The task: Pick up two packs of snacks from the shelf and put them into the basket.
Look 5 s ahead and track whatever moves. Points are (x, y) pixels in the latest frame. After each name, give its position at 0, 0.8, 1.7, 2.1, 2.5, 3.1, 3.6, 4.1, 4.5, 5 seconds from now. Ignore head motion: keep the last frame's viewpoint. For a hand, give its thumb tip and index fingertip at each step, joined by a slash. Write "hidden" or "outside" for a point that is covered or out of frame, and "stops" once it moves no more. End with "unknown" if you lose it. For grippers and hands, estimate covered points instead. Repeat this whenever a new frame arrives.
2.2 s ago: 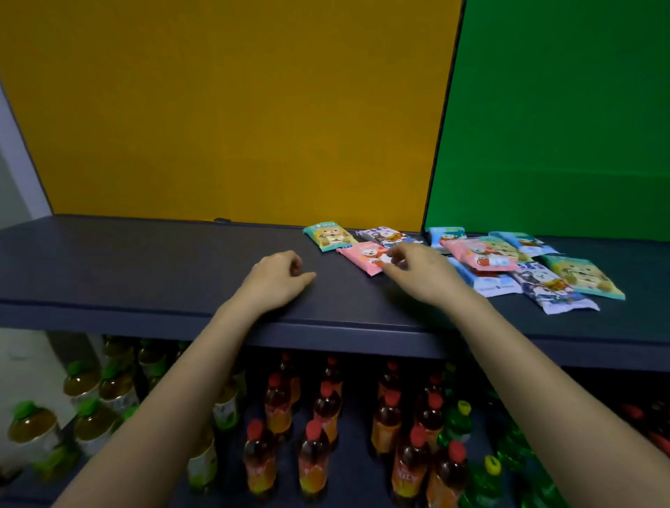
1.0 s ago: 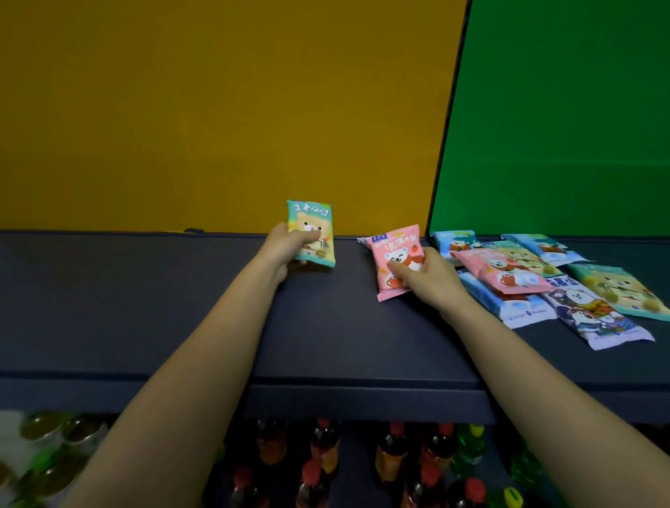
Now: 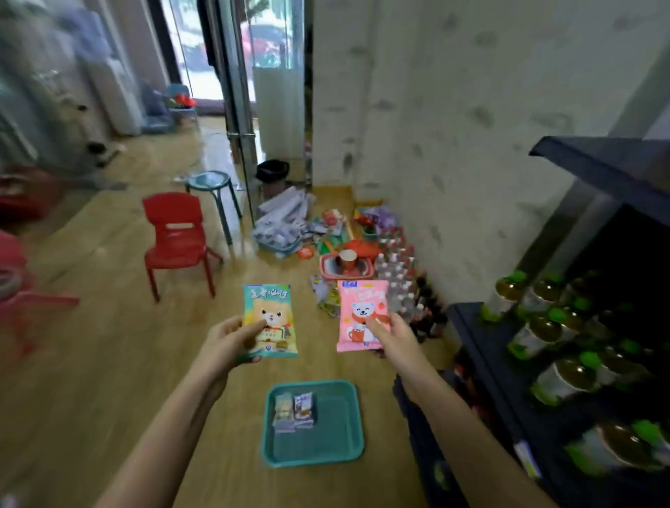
green bear snack pack: (270, 320) (277, 397) (285, 390) stops
pink bear snack pack: (363, 315) (309, 391) (303, 400) stops
left hand: (267, 322)/(271, 323) (273, 398)/(272, 399) (281, 388)/(281, 384) (295, 299)/(296, 301) (364, 241)/(361, 243) outside unknown
right hand: (365, 320)/(362, 318) (311, 398)/(314, 395) (317, 393)/(318, 388) (378, 320)/(380, 314) (515, 316)/(516, 305) unknown

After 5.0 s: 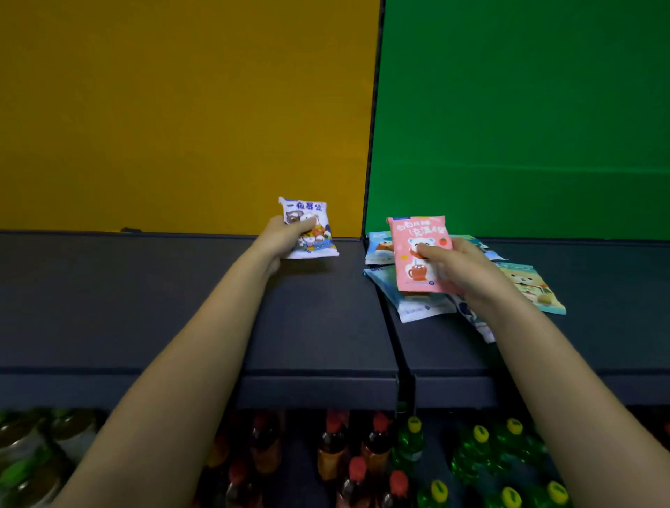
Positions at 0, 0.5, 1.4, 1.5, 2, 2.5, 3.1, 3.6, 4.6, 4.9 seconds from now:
white and purple snack pack: (308, 227) outside hidden hidden outside outside outside stops
pink bear snack pack: (422, 253) (60, 418) hidden outside outside outside outside stops
left hand: (315, 223)/(316, 222) outside unknown
right hand: (413, 247)/(413, 249) (18, 424)/(46, 398) unknown

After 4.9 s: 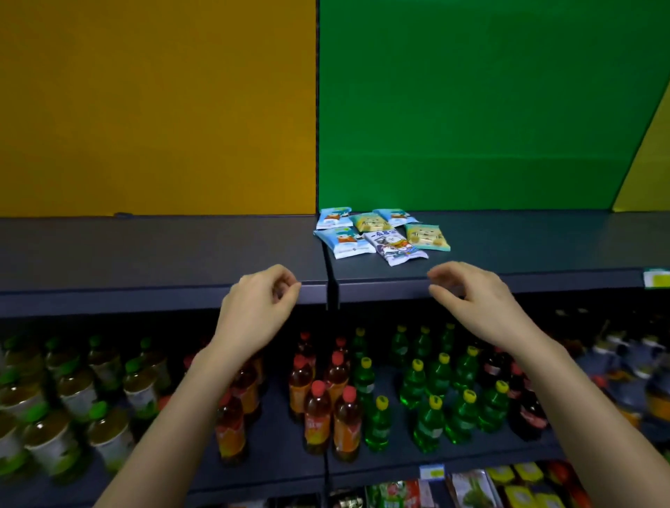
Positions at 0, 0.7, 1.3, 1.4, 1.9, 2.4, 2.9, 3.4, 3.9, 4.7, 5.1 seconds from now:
blue cartoon snack pack: (344, 242) (346, 243) (309, 238) (273, 248) outside hidden outside outside outside stops
white and purple snack pack: (395, 246) (385, 246) (384, 252) (369, 247) outside outside outside outside outside stops
left hand: (298, 280)/(294, 285) (356, 237)/(312, 232) (315, 246)/(311, 234) (276, 250)/(268, 240) outside unknown
right hand: (429, 288)/(425, 279) (375, 240)/(398, 246) (374, 243)/(396, 254) (357, 238)/(368, 241) outside unknown

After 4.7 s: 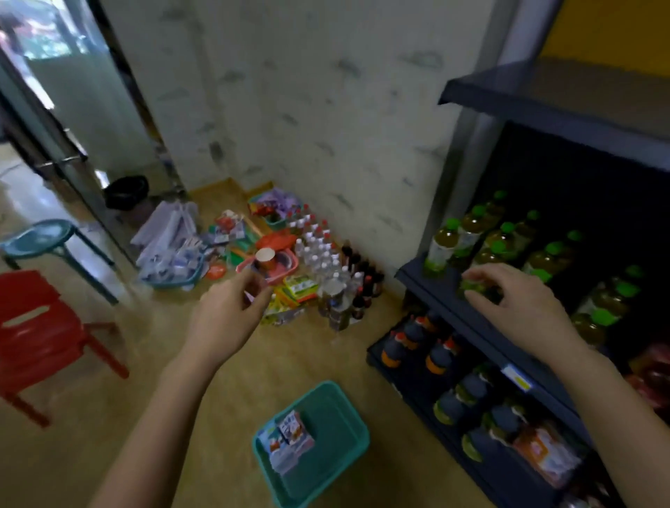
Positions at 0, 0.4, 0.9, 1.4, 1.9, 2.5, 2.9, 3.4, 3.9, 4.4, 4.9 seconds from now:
blue cartoon snack pack: outside outside outside outside outside outside outside outside outside outside (259, 458)
green bear snack pack: hidden hidden hidden hidden hidden hidden hidden hidden outside (368, 436) (319, 421)
left hand: (271, 285)/(267, 291) (543, 295)/(528, 290) outside unknown
right hand: (465, 287)/(460, 274) outside unknown

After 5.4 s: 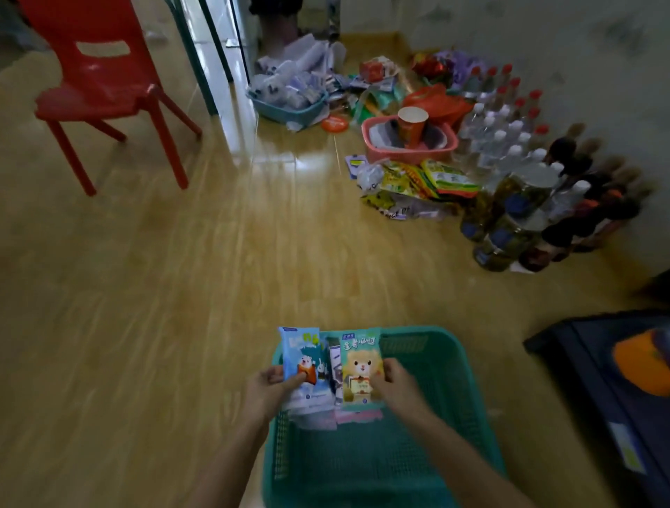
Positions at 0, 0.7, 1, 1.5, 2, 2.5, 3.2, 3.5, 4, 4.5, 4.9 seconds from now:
left hand: (306, 381)/(300, 378) (280, 332)/(277, 332) unknown
right hand: (369, 375)/(368, 370) (426, 352)/(414, 341) unknown

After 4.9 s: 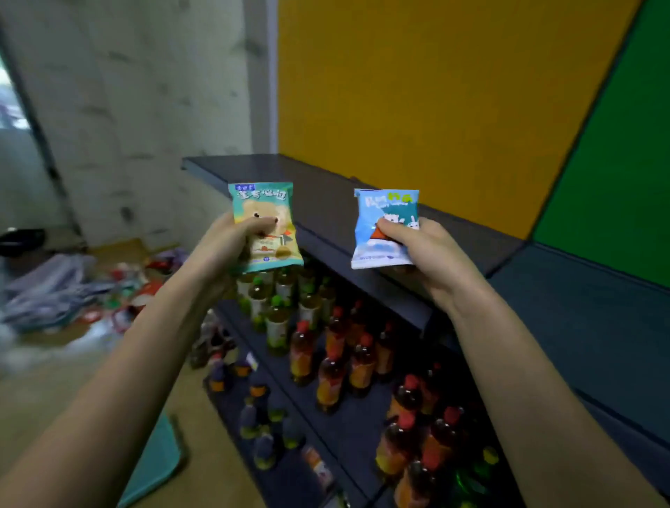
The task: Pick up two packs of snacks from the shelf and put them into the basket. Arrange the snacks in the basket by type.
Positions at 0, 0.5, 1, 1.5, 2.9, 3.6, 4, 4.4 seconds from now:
green bear snack pack: (104, 446) (104, 446) (104, 446) (104, 446) (104, 446) (104, 445) (109, 441) (142, 457)
green bear snack pack: (266, 225) outside outside (29, 406) (139, 474) (133, 474) stops
blue cartoon snack pack: (385, 227) (52, 325) (46, 352) (90, 385) (155, 459) (141, 464) stops
left hand: (274, 223)/(277, 219) outside outside (26, 411)/(29, 412) (135, 475)/(128, 480) (84, 453)/(70, 467) (80, 452)/(72, 456) (86, 466)/(84, 459)
right hand: (377, 222)/(372, 224) (57, 324)/(53, 324) (56, 349)/(54, 354) (97, 388)/(98, 388) (169, 458)/(173, 449) (99, 452)/(116, 442) (114, 436)/(118, 442) (147, 452)/(148, 459)

